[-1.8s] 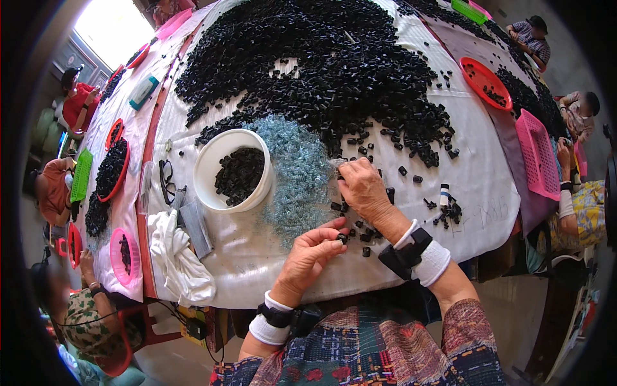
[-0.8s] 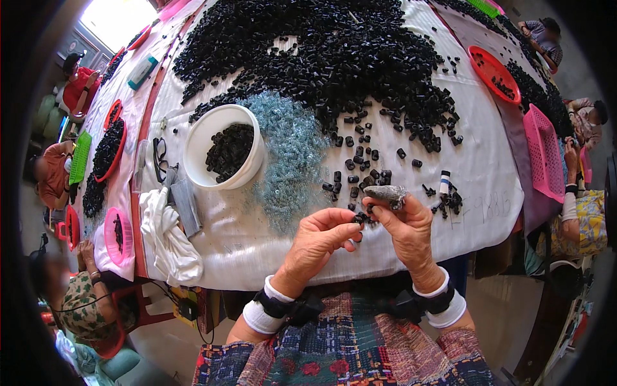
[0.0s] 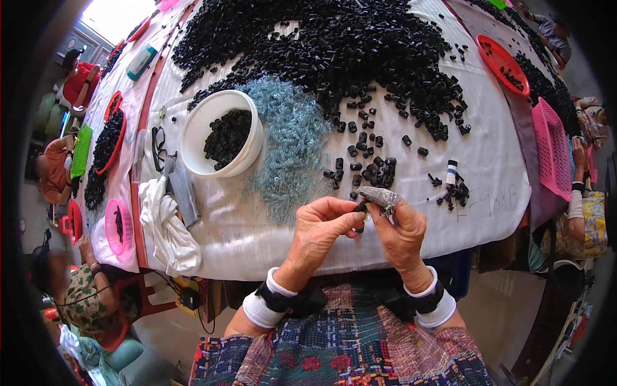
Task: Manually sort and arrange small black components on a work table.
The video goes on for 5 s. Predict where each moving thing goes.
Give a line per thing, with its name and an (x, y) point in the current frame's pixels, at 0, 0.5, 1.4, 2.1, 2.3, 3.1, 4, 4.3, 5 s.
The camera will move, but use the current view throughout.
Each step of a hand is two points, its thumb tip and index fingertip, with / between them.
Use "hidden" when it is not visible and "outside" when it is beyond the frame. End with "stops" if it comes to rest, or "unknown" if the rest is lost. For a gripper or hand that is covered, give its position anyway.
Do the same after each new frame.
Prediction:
grey tape-wrapped pointed tool: (379, 198) (367, 204) (360, 204) (366, 207) (367, 212) (334, 162) (360, 176) (338, 174) (370, 166)
small black plastic cap: (361, 207) (362, 215) (356, 222) (361, 220) hidden hidden hidden hidden hidden
small black plastic cap: hidden hidden hidden hidden hidden hidden (302, 191) (302, 196) (318, 207)
left hand: (359, 215)/(357, 207) (354, 215)/(355, 210) (350, 212)/(353, 211) (351, 211)/(358, 215) (358, 220)/(364, 222) (232, 157)/(251, 152) (301, 197)/(304, 184) (297, 201)/(302, 190) (315, 213)/(316, 203)
right hand: (370, 206)/(371, 192) (369, 218)/(365, 204) (348, 225)/(358, 205) (353, 225)/(364, 213) (359, 228)/(367, 217) (349, 179)/(337, 165) (367, 195)/(364, 188) (350, 192)/(341, 180) (375, 184)/(373, 176)

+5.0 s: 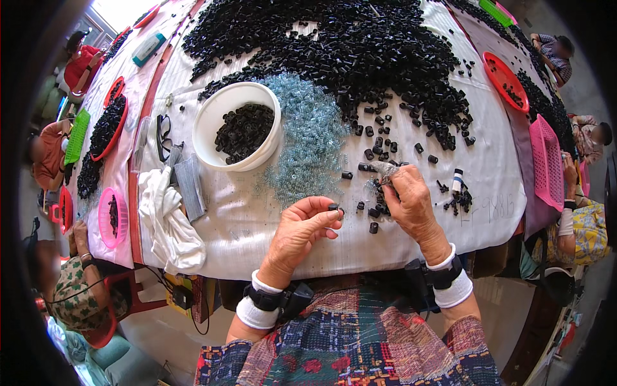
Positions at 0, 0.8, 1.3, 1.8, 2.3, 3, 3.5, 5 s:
grey tape-wrapped pointed tool: (385, 170) (380, 185) (376, 191) (377, 193) (380, 189) (392, 187) (372, 193) (384, 198)
small black plastic cap: (334, 207) (350, 202) (363, 206) (365, 211) (362, 208) (360, 207) (346, 204) (368, 209)
left hand: (331, 213)/(332, 203) (348, 207)/(350, 197) (354, 206)/(355, 198) (361, 216)/(361, 207) (360, 216)/(360, 207) (358, 217)/(356, 207) (344, 211)/(342, 202) (367, 216)/(365, 208)
right hand: (388, 187)/(388, 180) (378, 209)/(374, 186) (378, 212)/(378, 200) (379, 214)/(374, 196) (375, 212)/(373, 195) (390, 206)/(387, 185) (378, 214)/(374, 202) (378, 208)/(379, 193)

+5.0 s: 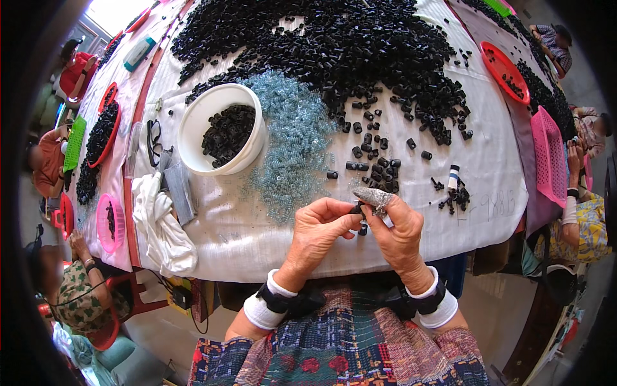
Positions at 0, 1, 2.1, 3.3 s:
grey tape-wrapped pointed tool: (373, 198) (366, 202) (361, 205) (383, 171)
small black plastic cap: (357, 209) (360, 213) (359, 224) (272, 152)
left hand: (355, 217)/(354, 209) (353, 211)/(356, 209) (354, 215)/(354, 214) (254, 152)/(274, 153)
right hand: (367, 208)/(367, 194) (369, 214)/(371, 208) (352, 230)/(364, 216) (380, 192)/(381, 181)

